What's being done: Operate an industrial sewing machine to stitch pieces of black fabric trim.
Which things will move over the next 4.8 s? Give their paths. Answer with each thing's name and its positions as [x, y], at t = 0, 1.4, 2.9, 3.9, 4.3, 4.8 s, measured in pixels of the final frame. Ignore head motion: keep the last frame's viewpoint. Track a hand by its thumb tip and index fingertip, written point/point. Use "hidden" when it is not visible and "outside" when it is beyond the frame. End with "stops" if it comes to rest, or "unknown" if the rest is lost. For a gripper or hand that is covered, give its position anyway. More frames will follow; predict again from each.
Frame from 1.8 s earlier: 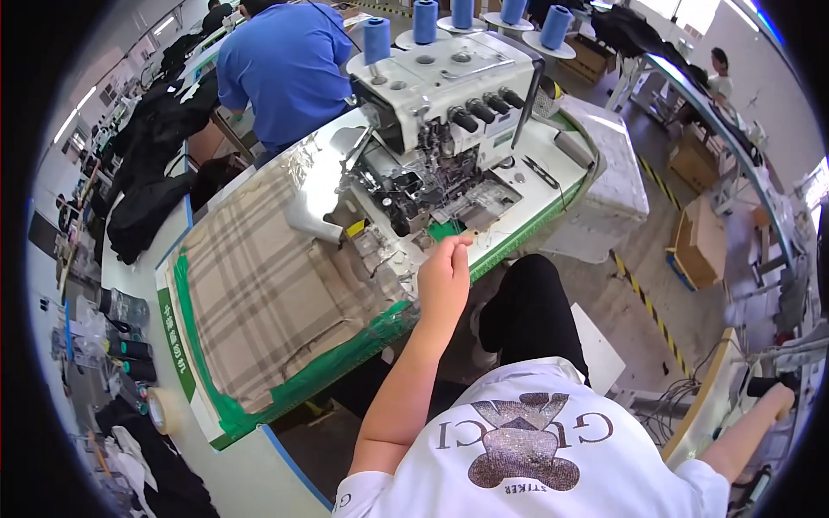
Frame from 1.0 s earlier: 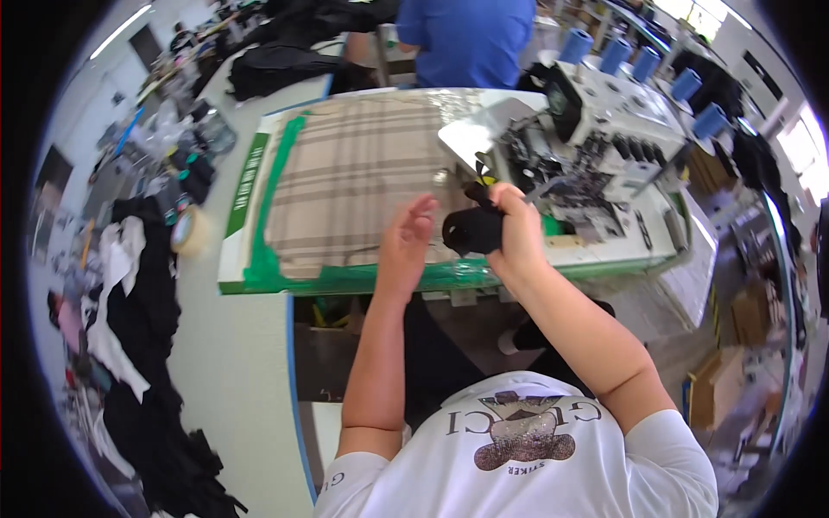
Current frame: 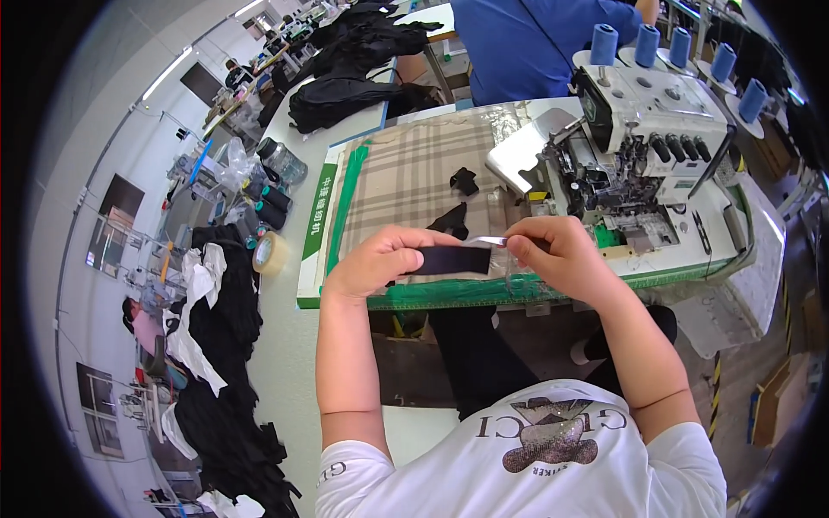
black fabric strip: [452, 260] [482, 253] [548, 287] [560, 285] [569, 295] [577, 283]
metal tweezers: [495, 241] [512, 262] [567, 307] [572, 308] [577, 315] [583, 305]
left hand: [426, 258]/[459, 243] [486, 280]/[475, 263] [555, 288]/[554, 281] [561, 292]/[566, 297] [575, 300]/[577, 295] [569, 292]/[580, 290]
right hand: [515, 240]/[513, 243] [525, 272]/[519, 287] [573, 306]/[568, 321] [579, 317]/[574, 319] [588, 308]/[576, 330] [589, 306]/[581, 318]

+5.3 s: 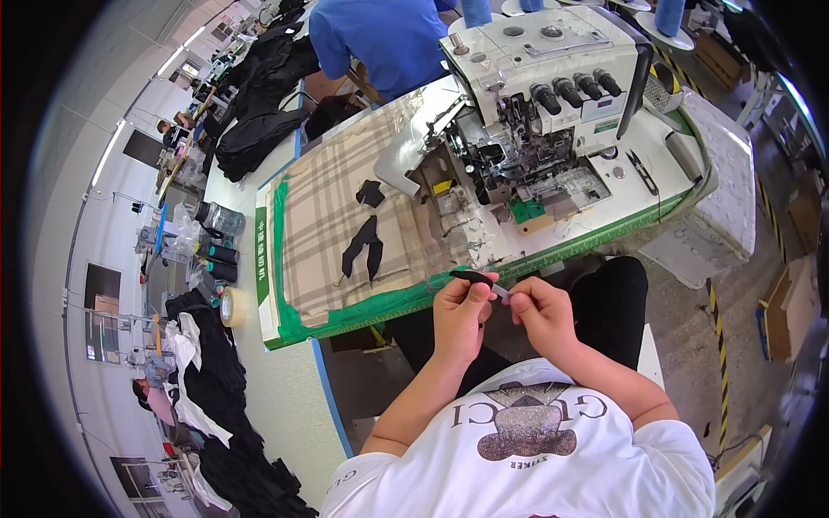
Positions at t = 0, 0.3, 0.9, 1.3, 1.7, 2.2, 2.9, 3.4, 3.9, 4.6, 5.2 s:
black fabric strip: [473, 277] [495, 275] [498, 268] [500, 273] [500, 280] [500, 293] [485, 281] [488, 285] [484, 274] [483, 279] [541, 188]
metal tweezers: [501, 293] [515, 303] [519, 295] [518, 289] [518, 299] [526, 319] [511, 302] [516, 306] [517, 292] [524, 294] [561, 202]
left hand: [482, 283]/[489, 276] [496, 288]/[506, 282] [478, 287]/[493, 281] [497, 294]/[497, 293] [507, 302]/[499, 297] [510, 310]/[516, 302] [503, 299]/[508, 292] [507, 301]/[511, 294] [503, 292]/[507, 285] [514, 289]/[505, 291] [445, 261]/[446, 256]
right hand: [511, 295]/[509, 300] [516, 293]/[520, 318] [523, 288]/[513, 314] [521, 291]/[513, 304] [522, 296]/[520, 297] [525, 301]/[508, 300] [515, 293]/[506, 280] [519, 296]/[503, 279] [517, 291]/[516, 268] [508, 291]/[495, 274] [563, 211]/[563, 200]

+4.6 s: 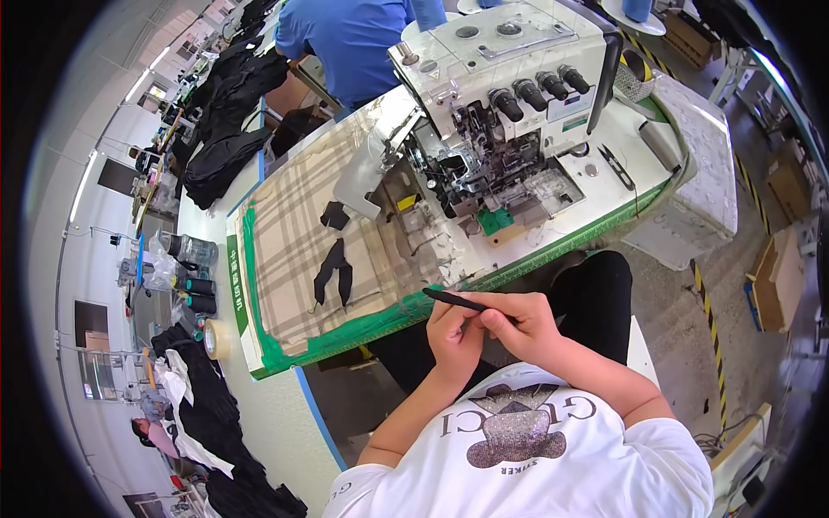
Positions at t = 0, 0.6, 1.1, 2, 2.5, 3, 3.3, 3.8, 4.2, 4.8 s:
black fabric strip: [455, 300] [509, 198] [504, 153] [519, 162] [515, 172] [502, 145] [487, 146] [487, 153] [503, 156] [513, 145]
metal tweezers: [497, 313] [531, 211] [526, 165] [543, 180] [532, 182] [518, 155] [507, 155] [508, 159] [525, 163] [533, 153]
left hand: [488, 307]/[479, 310] [415, 281]/[416, 276] [410, 279]/[411, 275] [461, 169]/[453, 171] [479, 209]/[483, 211] stops
right hand: [481, 313]/[466, 295] [533, 221]/[532, 209] [527, 173]/[531, 166] [545, 189]/[546, 179] [537, 194]/[540, 191] [526, 173]/[528, 167] [521, 179]/[522, 173] [519, 175]/[525, 173] [545, 185]/[545, 181] [542, 164]/[552, 167]

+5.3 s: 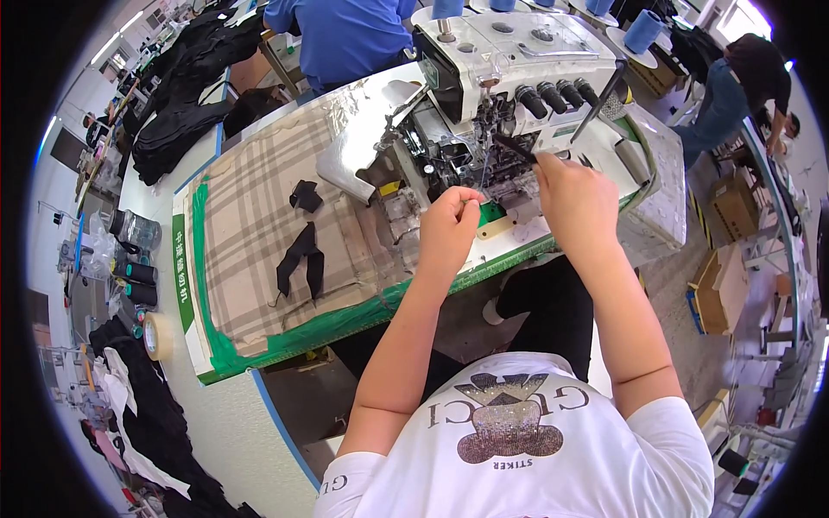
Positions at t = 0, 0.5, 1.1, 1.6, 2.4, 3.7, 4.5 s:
black fabric strip: [516, 148] [509, 149] [545, 170] [513, 168] [504, 155] [514, 168] [494, 181]
metal tweezers: [534, 159] [527, 159] [562, 186] [529, 180] [514, 164] [525, 175] [507, 187]
left hand: [473, 203]/[478, 202] [474, 201]/[479, 200] [452, 139]/[447, 136] [470, 164]/[459, 158] [454, 165]/[453, 172] [462, 176]/[453, 180] [474, 172]/[464, 174]
right hand: [540, 174]/[547, 173] [534, 174]/[539, 170] [565, 194]/[566, 189] [536, 192]/[536, 187] [519, 176]/[521, 177] [538, 192]/[534, 189] [517, 201]/[517, 201]

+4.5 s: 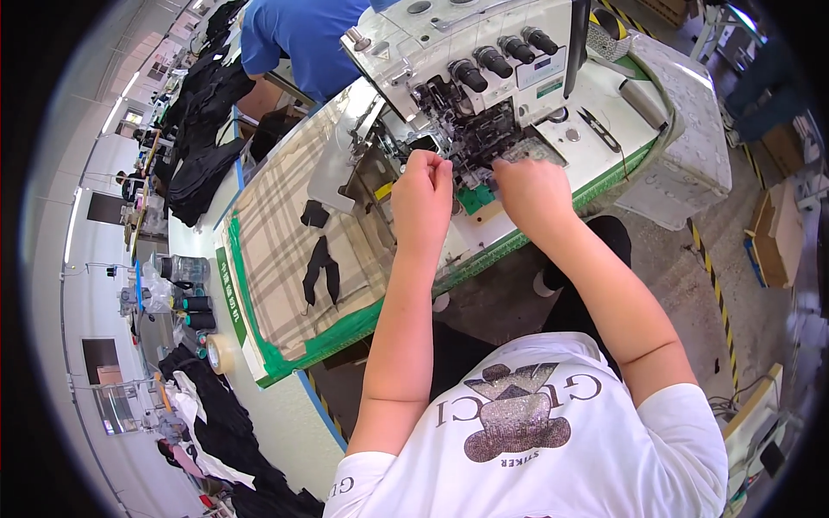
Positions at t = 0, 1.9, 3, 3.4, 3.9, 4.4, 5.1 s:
black fabric strip: [477, 164] [498, 126] [495, 155] [489, 156] [470, 145] [473, 163] [480, 162]
metal tweezers: [492, 167] [513, 130] [510, 159] [504, 159] [480, 148] [484, 167] [491, 165]
left hand: [447, 163]/[438, 168] [447, 163]/[438, 168] [436, 167]/[428, 173] [425, 178]/[418, 186] [426, 179]/[420, 186] [424, 181]/[419, 187] [421, 186]/[414, 191]
right hand: [505, 179]/[507, 179] [521, 142]/[528, 143] [527, 170]/[524, 168] [522, 174]/[518, 171] [503, 172]/[503, 170] [506, 182]/[505, 181] [516, 176]/[514, 175]

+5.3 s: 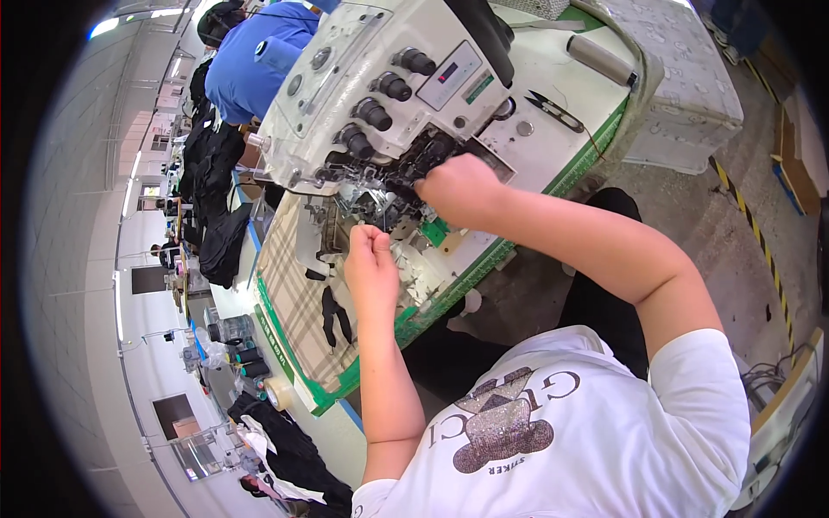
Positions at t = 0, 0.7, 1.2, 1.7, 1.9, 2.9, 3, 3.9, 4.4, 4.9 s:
black fabric strip: [405, 190] [393, 191] [421, 207] [440, 184] [437, 168] [453, 184] [448, 168] [442, 171] [431, 204] [446, 214]
metal tweezers: [416, 190] [404, 194] [432, 205] [455, 182] [454, 167] [467, 182] [461, 166] [457, 169] [445, 202] [461, 212]
right hand: [448, 198]/[447, 196] [437, 214]/[433, 203] [470, 209]/[464, 207] [474, 193]/[478, 184] [474, 180]/[477, 172] [471, 184]/[479, 178] [467, 172]/[475, 166] [460, 176]/[470, 171] [456, 201]/[462, 196] [467, 211]/[475, 203]

